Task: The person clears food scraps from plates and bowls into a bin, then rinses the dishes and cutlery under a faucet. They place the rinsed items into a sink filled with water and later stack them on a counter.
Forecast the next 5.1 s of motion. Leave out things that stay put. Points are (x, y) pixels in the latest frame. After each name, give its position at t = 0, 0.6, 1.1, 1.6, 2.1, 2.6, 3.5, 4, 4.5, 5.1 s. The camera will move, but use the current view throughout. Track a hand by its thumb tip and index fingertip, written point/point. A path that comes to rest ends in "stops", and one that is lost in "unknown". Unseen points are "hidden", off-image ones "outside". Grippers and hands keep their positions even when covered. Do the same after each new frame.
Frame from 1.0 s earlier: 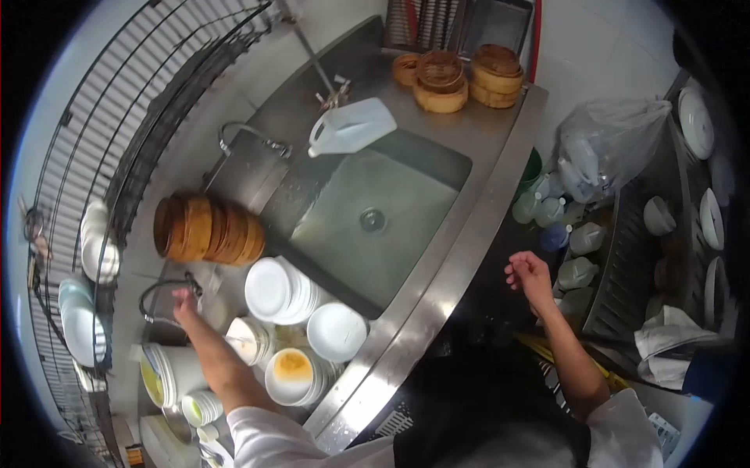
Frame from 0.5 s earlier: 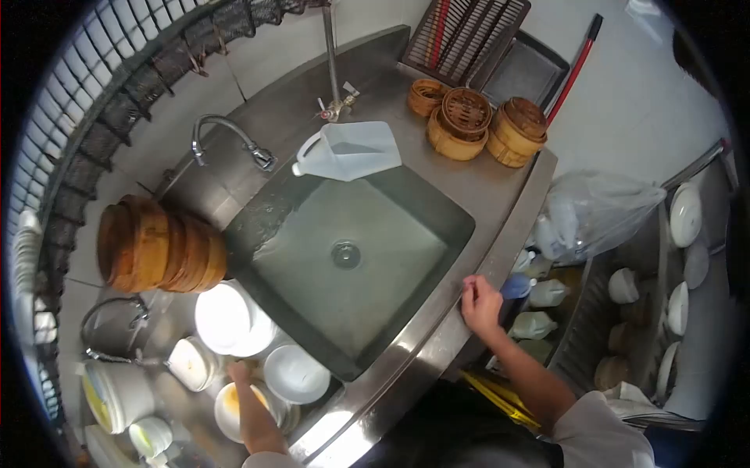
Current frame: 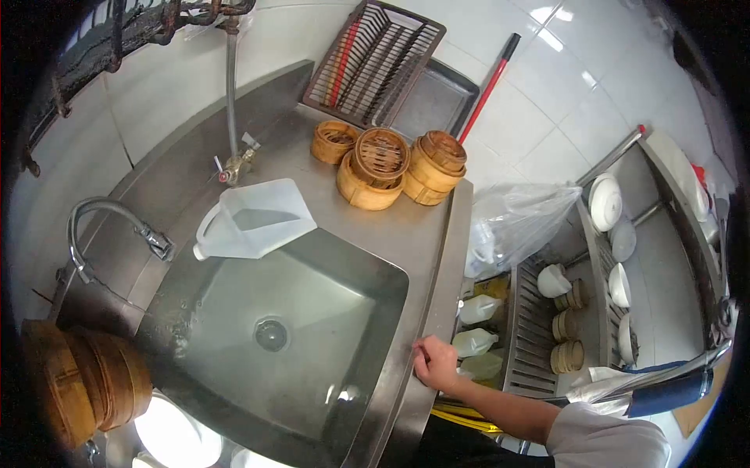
left hand: (210, 418)/(215, 420) (215, 417)/(218, 417) (216, 418)/(217, 418) (222, 447)/(221, 445) outside/(211, 467) (257, 452)/(250, 446) outside outside outside outside
right hand: (420, 351)/(419, 347) (420, 350)/(419, 348) (420, 352)/(419, 349) (421, 352)/(419, 348) (310, 320)/(308, 319) (326, 358)/(316, 356) (273, 317)/(249, 322) (323, 293)/(317, 296) (221, 326)/(197, 327) (272, 466)/(262, 447)

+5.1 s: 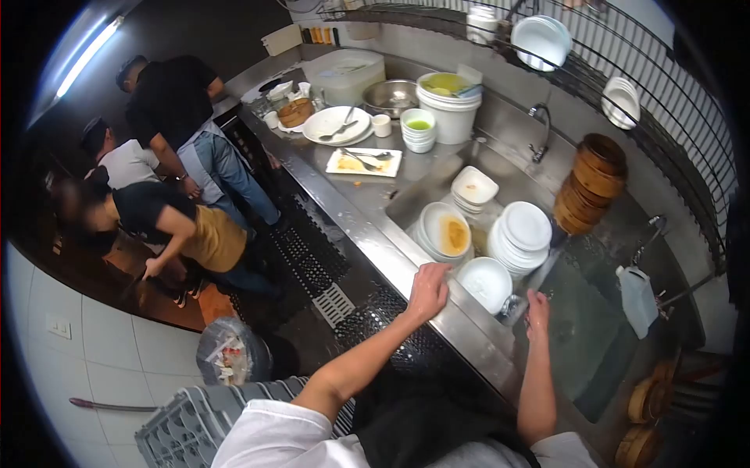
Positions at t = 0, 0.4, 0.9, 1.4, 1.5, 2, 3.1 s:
left hand: (439, 281)/(445, 266) (319, 260)/(322, 247) (315, 162)/(319, 162) (382, 145)/(387, 145) (391, 146)/(396, 147) (451, 84)/(456, 76) (459, 97)/(452, 88)
right hand: (530, 292)/(535, 293) (525, 303)/(539, 300) (533, 316)/(543, 316) (516, 285)/(531, 285) (505, 263)/(517, 262) (536, 147)/(542, 156) (463, 225)/(465, 221)

